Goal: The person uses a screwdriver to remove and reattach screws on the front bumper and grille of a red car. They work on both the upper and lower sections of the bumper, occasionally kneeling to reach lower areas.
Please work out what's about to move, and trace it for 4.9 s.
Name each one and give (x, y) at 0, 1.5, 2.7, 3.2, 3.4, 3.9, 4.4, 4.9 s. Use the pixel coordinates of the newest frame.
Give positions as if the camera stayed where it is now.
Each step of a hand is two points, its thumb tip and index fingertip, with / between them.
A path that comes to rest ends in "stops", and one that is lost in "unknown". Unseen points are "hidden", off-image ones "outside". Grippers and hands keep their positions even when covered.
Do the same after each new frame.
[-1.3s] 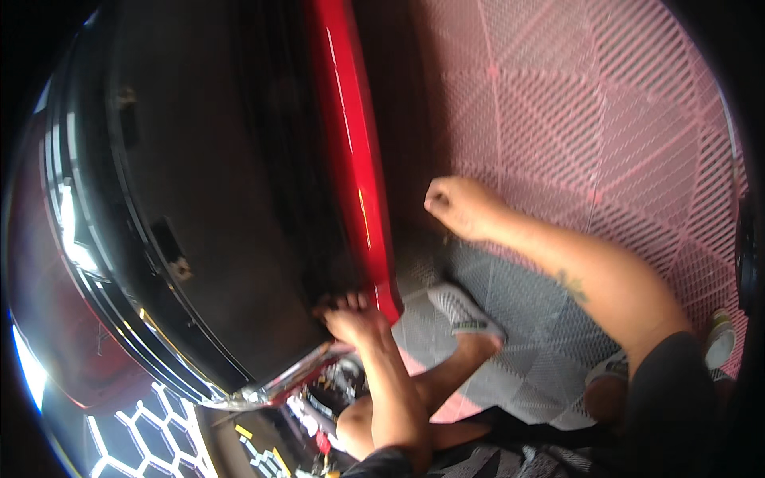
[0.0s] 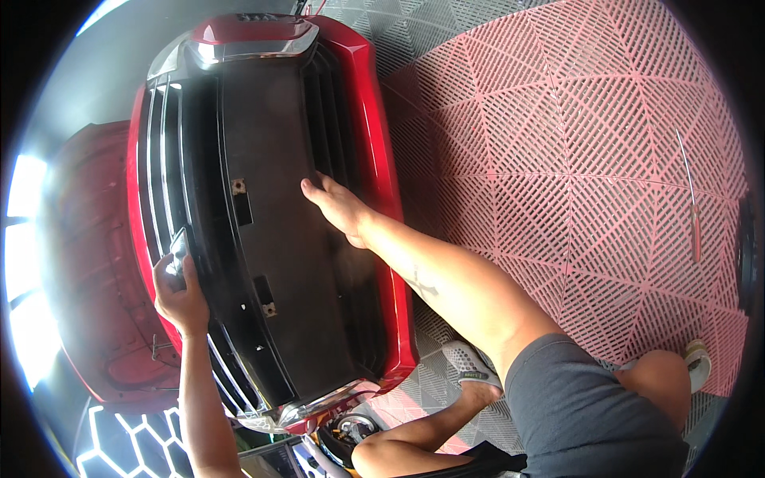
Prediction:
left hand: (184, 256)/(170, 255) (208, 249)/(182, 244) (178, 256)/(182, 255) (178, 256)/(186, 252) (187, 265)/(192, 263) (180, 289)/(174, 293) (328, 170)/(343, 164) (345, 153)/(363, 173)
right hand: (300, 180)/(313, 172) (470, 250)/(473, 243) (655, 149)/(669, 133) (348, 111)/(353, 113) (344, 92)/(343, 94) (312, 96)/(312, 113) (312, 106)/(307, 117) (315, 105)/(318, 118)

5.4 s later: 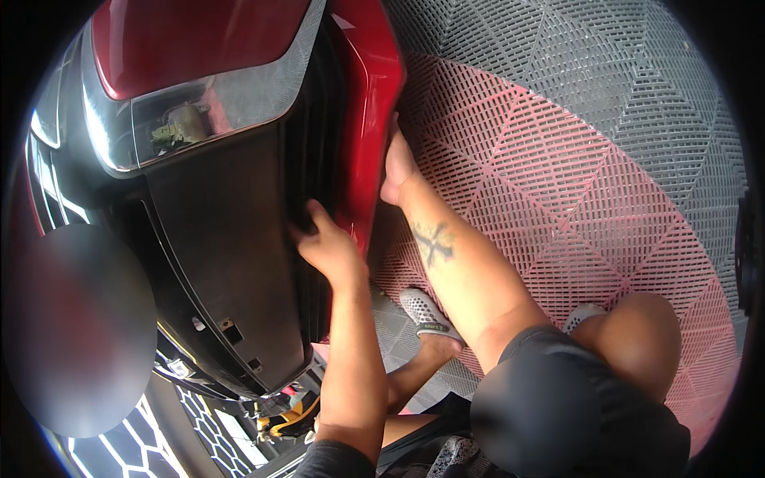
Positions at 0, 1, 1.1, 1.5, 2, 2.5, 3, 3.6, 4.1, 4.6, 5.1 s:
left hand: (310, 204)/(294, 203) (354, 168)/(355, 162) (356, 169)/(356, 168) (352, 235)/(349, 236) (196, 283)/(177, 275) (214, 276)/(200, 272) (357, 212)/(336, 213) (337, 194)/(339, 208) (337, 195)/(332, 205) (337, 193)/(338, 210) (346, 193)/(342, 206)
right hand: (396, 109)/(349, 123) (367, 138)/(355, 144) (372, 139)/(359, 145) (394, 82)/(399, 90) (258, 223)/(276, 183) (263, 216)/(267, 178) (290, 165)/(290, 162) (292, 164)/(303, 165) (417, 112)/(426, 117) (340, 164)/(354, 132) (347, 157)/(371, 134)

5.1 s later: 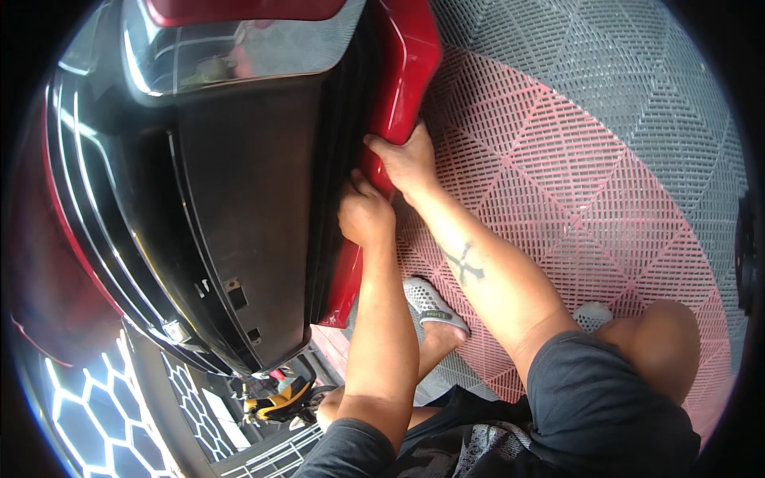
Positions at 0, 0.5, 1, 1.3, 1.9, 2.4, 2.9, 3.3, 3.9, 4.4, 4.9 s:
ratchet wrench with extension bar: hidden hidden hidden hidden hidden hidden hidden hidden (120, 375) (120, 375) (148, 320)
small metal screws: hidden hidden hidden hidden hidden hidden hidden (428, 326) (404, 332) hidden hidden
left hand: (360, 171)/(354, 185) (304, 236)/(309, 250) (290, 230)/(289, 215) (288, 227)/(289, 243) (306, 227)/(313, 202) (290, 238)/(295, 207) (331, 243)/(338, 219) (419, 312)/(430, 296) (388, 323)/(387, 307) (173, 396)/(178, 391) (162, 312)/(175, 314)
right hand: (366, 135)/(390, 115) (312, 190)/(299, 159) (339, 170)/(331, 153) (310, 155)/(312, 154) (310, 157)/(310, 145) (311, 160)/(310, 151) (318, 158)/(315, 149) (344, 141)/(349, 133) (483, 239)/(486, 234) (519, 193)/(522, 183) (353, 423)/(369, 400)

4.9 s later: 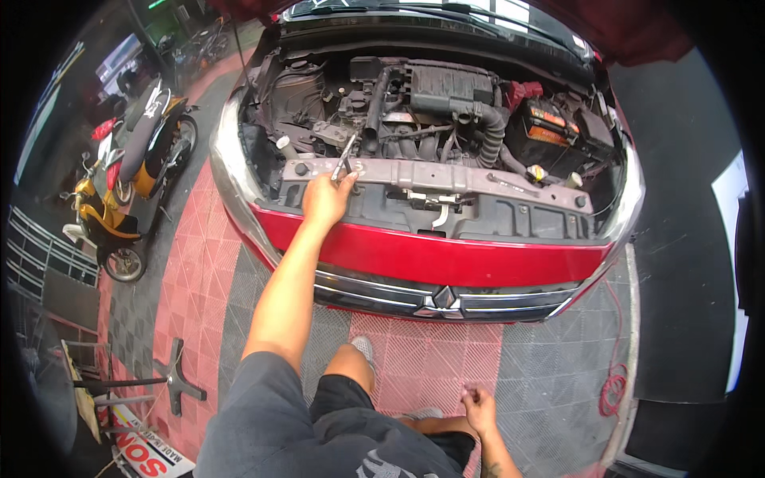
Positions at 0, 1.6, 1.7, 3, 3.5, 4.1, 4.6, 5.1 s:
ratchet wrench with extension bar: (345, 157) (372, 188) (371, 189) (361, 198) (353, 190) (563, 358) (622, 414) (612, 384)
silver combination spanner: (512, 185) (512, 185) (512, 185) (512, 185) (512, 185) (512, 185) (505, 189) (405, 292)
left hand: (355, 175)/(343, 183) (370, 194)/(369, 197) (370, 194)/(369, 196) (363, 190)/(363, 212) (372, 199)/(369, 188) (481, 186)/(475, 179) (498, 192)/(487, 188) (420, 320)/(413, 326)
right hand: (464, 393)/(466, 389) (375, 185)/(367, 179) (374, 187)/(367, 178) (354, 186)/(371, 187) (364, 187)/(373, 182) (647, 283)/(647, 273) (625, 412)/(623, 414) (607, 383)/(606, 385)

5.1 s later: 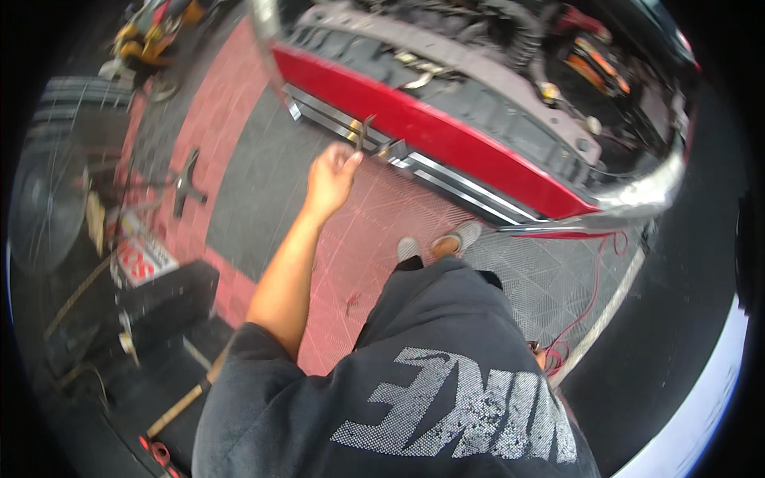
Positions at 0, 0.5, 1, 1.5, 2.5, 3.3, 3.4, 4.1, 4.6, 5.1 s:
ratchet wrench with extension bar: (534, 348) (534, 337) (533, 326) (531, 315) (610, 203) (530, 108) (531, 104) (537, 112) (529, 116) (529, 116)
silver combination spanner: (362, 133) (305, 305) (313, 300) hidden hidden hidden hidden hidden hidden hidden
left hand: (360, 159)/(355, 163) (309, 315)/(310, 318) (319, 322)/(320, 324) (351, 225)/(356, 236) (464, 156)/(464, 127) (472, 156)/(473, 131) (477, 148)/(475, 126) (527, 115)/(524, 112) (523, 121)/(524, 117) (519, 125)/(516, 124)
right hand: (530, 342)/(529, 344) (540, 298)/(541, 297) (547, 328)/(544, 327) (528, 317)/(526, 316) (615, 215)/(614, 207) (538, 113)/(539, 109) (532, 106)/(535, 105) (551, 118)/(544, 103) (550, 106)/(535, 79) (540, 93)/(527, 68)

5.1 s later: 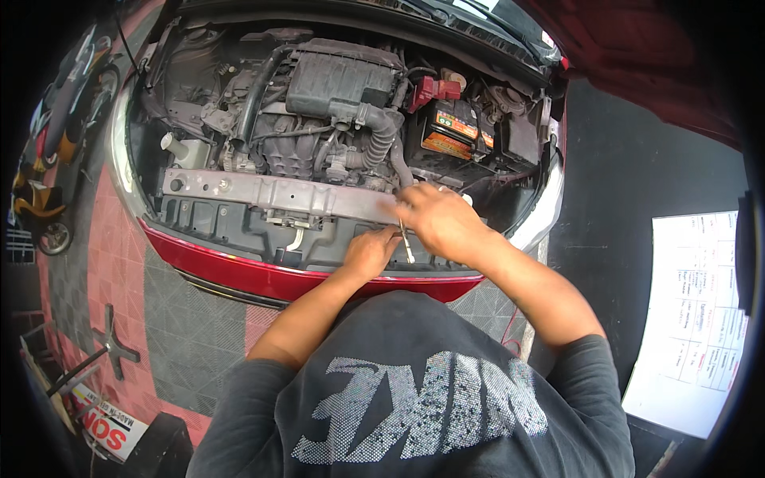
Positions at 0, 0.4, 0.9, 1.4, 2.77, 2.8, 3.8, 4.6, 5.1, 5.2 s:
ratchet wrench with extension bar: (405, 239) (402, 241) (401, 242) (400, 241) (407, 233) (404, 235) (418, 241) (408, 227) (408, 224) (420, 233)
left hand: (398, 240)/(394, 236) (397, 240)/(394, 232) (394, 240)/(391, 234) (396, 239)/(393, 231) (404, 237)/(402, 230) (403, 238)/(400, 231) (401, 238)/(397, 230) (406, 237)/(401, 232) (398, 236)/(398, 222) (388, 231)/(390, 213)
right hand: (411, 229)/(394, 204) (398, 209)/(401, 196) (402, 219)/(406, 200) (398, 218)/(405, 196) (417, 254)/(404, 237) (412, 248)/(404, 229) (416, 234)/(392, 214) (415, 227)/(414, 203) (408, 226)/(413, 203) (404, 213)/(416, 181)

